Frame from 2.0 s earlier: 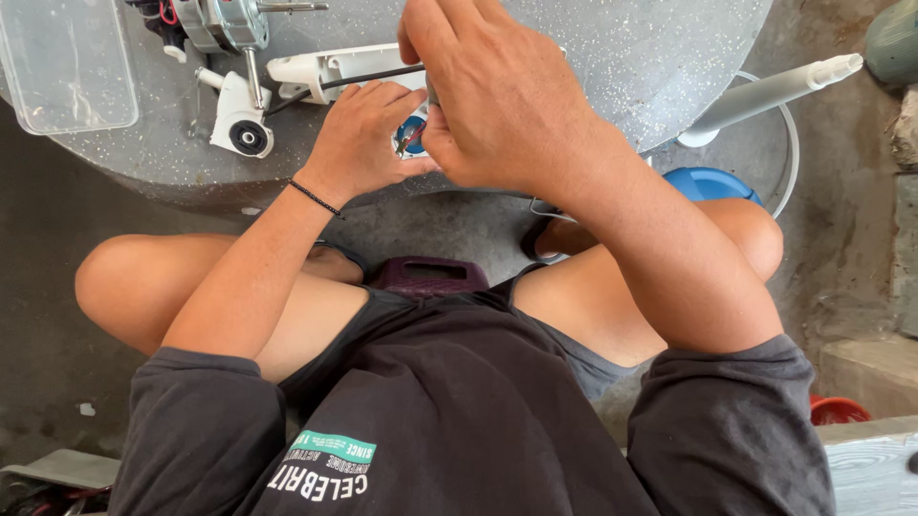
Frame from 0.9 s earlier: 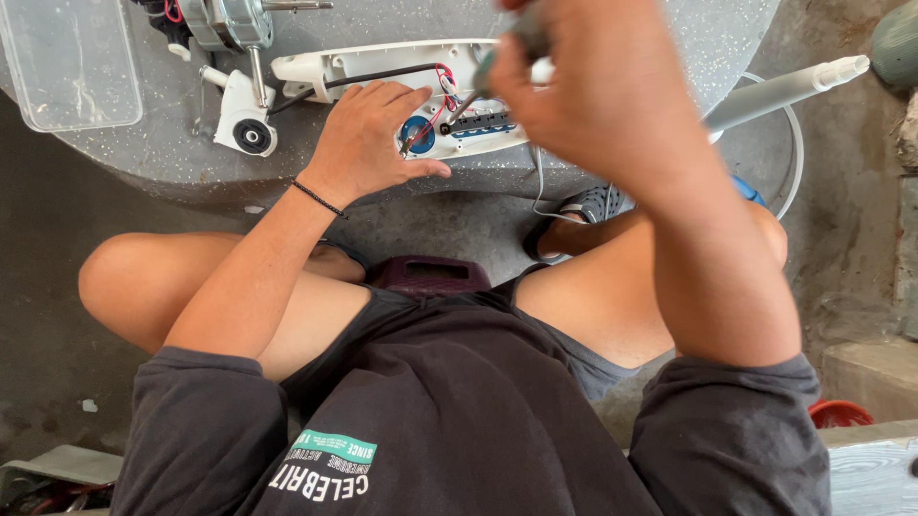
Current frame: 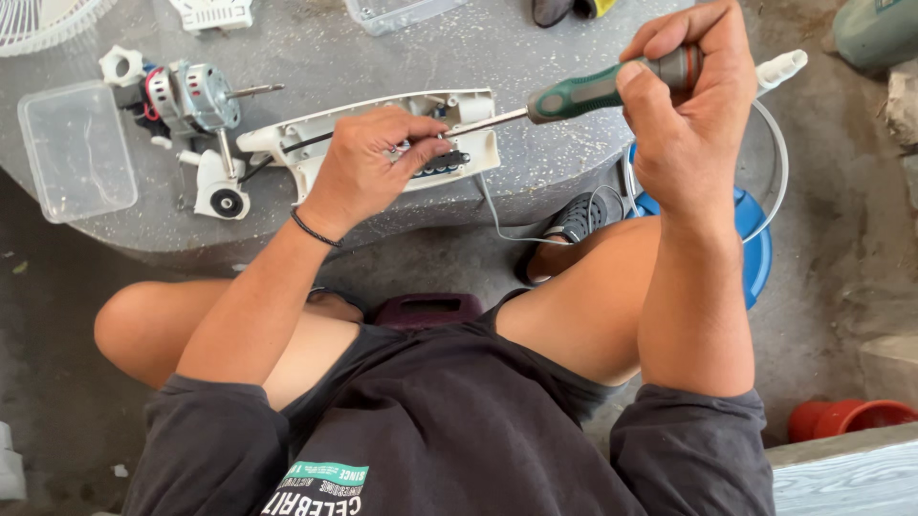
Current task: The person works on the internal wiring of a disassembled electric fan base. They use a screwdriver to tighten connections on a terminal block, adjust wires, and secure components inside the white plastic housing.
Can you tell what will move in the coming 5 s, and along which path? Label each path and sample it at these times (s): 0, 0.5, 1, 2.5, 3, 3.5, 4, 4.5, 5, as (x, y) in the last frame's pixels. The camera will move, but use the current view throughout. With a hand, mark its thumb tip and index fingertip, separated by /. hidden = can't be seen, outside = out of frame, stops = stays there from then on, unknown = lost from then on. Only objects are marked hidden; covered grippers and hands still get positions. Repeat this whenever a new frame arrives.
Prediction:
green-handled screwdriver: (588, 95) (635, 83) (599, 102) (535, 106) (530, 105) (529, 105) (510, 97) (495, 102) (499, 96)
small silver screw: (443, 135) (421, 101) (400, 69) stops
left hand: (442, 150)/(441, 135) (400, 77)/(396, 71) (391, 51)/(389, 40) (430, 174)/(442, 160) stops
right hand: (635, 72)/(668, 50) (676, 64)/(706, 57) (631, 82)/(662, 61) (526, 89)/(565, 38) (521, 86)/(555, 37) (516, 90)/(552, 37) (475, 91)/(524, 66) (498, 113)/(486, 66) (477, 91)/(491, 37)

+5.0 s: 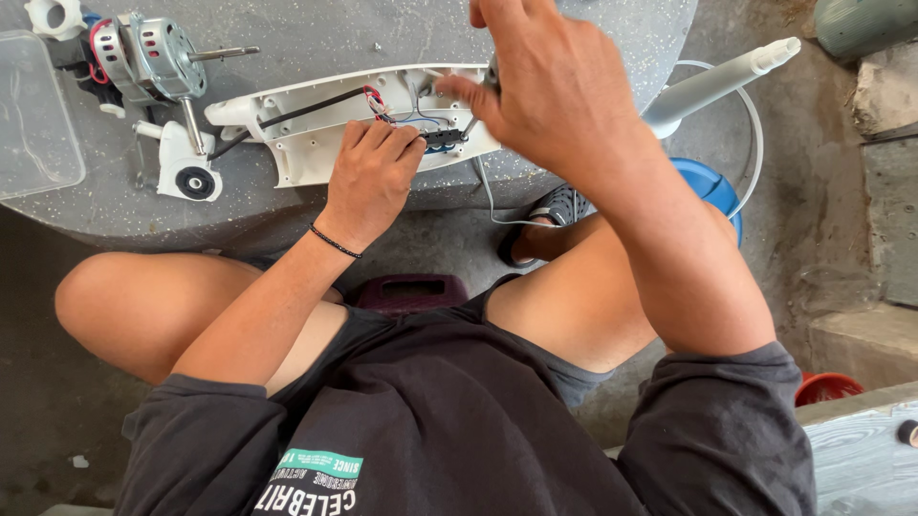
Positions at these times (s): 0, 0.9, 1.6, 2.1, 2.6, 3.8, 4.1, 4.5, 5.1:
green-handled screwdriver: (489, 83) (484, 104) (481, 96) (487, 80) (495, 72) (509, 58) (523, 67) (609, 9) (560, 56)
small silver screw: hidden hidden hidden hidden hidden (446, 118) (419, 134) (380, 80) (347, 35)
left hand: (410, 155)/(419, 142) (410, 154)/(419, 141) (409, 154)/(418, 141) (410, 153)/(419, 142) (411, 154)/(420, 141) (417, 155)/(415, 143) (436, 146)/(417, 117) (337, 58)/(329, 57) (350, 45)/(350, 19)
right hand: (463, 75)/(483, 16) (465, 76)/(511, 6) (473, 100)/(470, 57) (480, 95)/(492, 47) (464, 84)/(487, 36) (531, 48)/(555, 36) (548, 53)/(570, 30) (659, 21)/outside (588, 75)/(602, 53)

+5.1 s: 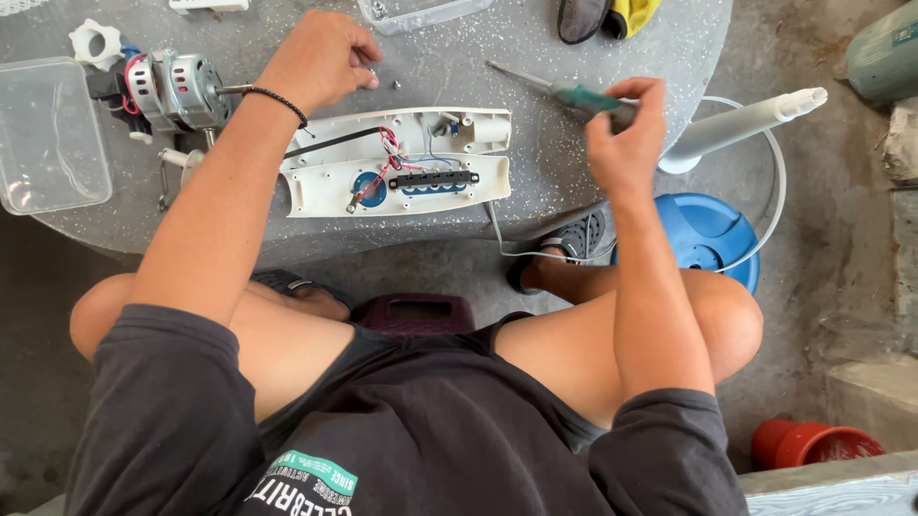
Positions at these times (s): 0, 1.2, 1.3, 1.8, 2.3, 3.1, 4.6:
green-handled screwdriver: (577, 97) (542, 120) stops
white fan control panel cover: (396, 188) (394, 193) (394, 193) (397, 196) stops
black push-button switch block: (433, 179) (424, 183) (424, 185) (426, 184) (428, 172) (403, 193) (431, 177)
left hand: (371, 81)/(373, 57) (389, 203)/(382, 190) (387, 201)/(382, 189) (391, 198)/(383, 197) (404, 191)/(394, 189) (389, 185)/(396, 175) (390, 194)/(381, 191)
right hand: (604, 116)/(618, 96) (454, 197)/(458, 165) (453, 193)/(457, 166) (452, 193)/(459, 168) (449, 170)/(465, 153) (439, 196)/(422, 189) (460, 167)/(457, 147)

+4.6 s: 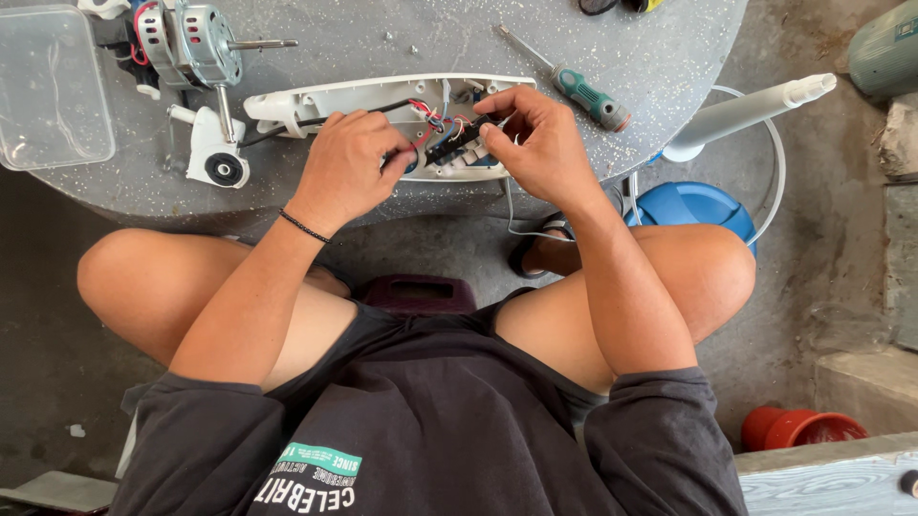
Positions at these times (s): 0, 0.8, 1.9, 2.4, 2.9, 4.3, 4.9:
white fan control panel cover: (423, 165) (423, 165) (422, 165) (418, 161) (401, 153) (421, 155) (418, 154)
black push-button switch block: (458, 140) (461, 152) (456, 155) (450, 154) (442, 151) (458, 156) (457, 151)
left hand: (410, 159)/(401, 155) (420, 199)/(417, 150) (424, 195)/(407, 160) (406, 190)/(399, 171) (392, 186)/(386, 168) (408, 191)/(405, 159) (402, 181)/(404, 154)
right hand: (484, 133)/(482, 113) (493, 156)/(481, 139) (495, 156)/(481, 139) (484, 152)/(480, 141) (479, 149)/(478, 134) (497, 139)/(497, 132) (501, 141)/(494, 131)

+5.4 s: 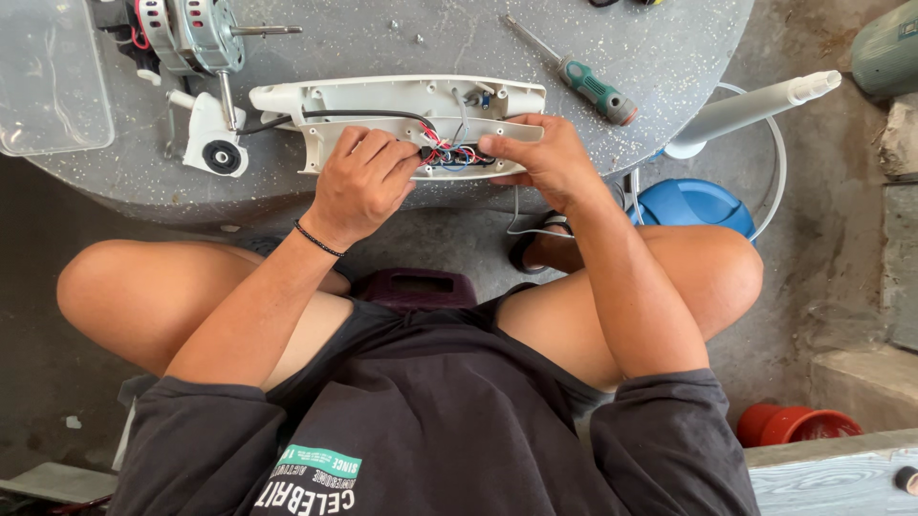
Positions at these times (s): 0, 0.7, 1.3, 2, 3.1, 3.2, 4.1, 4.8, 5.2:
white fan control panel cover: (425, 149) (423, 150) (424, 169) (428, 173) (431, 177) (432, 179) (428, 186) stops
left hand: (412, 178)/(417, 159) (400, 164)/(390, 137) (406, 168)/(406, 161) (416, 172)/(416, 160) (412, 179)/(416, 163) (416, 183)/(419, 163) (420, 194)/(434, 175) stops
right hand: (485, 143)/(494, 136) (482, 143)/(493, 131) (481, 158)/(487, 131) (485, 171)/(488, 139) (513, 146)/(482, 134) (515, 143)/(480, 138) (500, 147)/(478, 134) (507, 152)/(485, 135) (504, 155)/(482, 136)

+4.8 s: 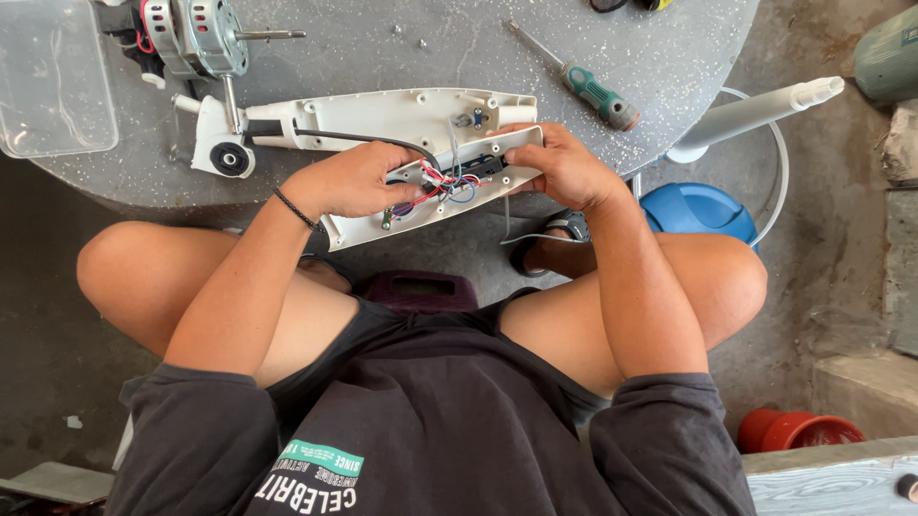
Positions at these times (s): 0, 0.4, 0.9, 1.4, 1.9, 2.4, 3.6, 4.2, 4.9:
left hand: (421, 198)/(438, 175) (421, 199)/(432, 178) (417, 197)/(431, 171) (412, 198)/(422, 175) (413, 195)/(427, 172) (406, 197)/(418, 178) (405, 199)/(413, 183) stops
right hand: (512, 156)/(490, 138) (509, 159)/(487, 140) (501, 161)/(488, 142) (498, 162)/(488, 141) (498, 167)/(485, 139) (492, 169)/(479, 144) (496, 167)/(485, 141) (490, 174)/(477, 154) (489, 172)/(477, 154)

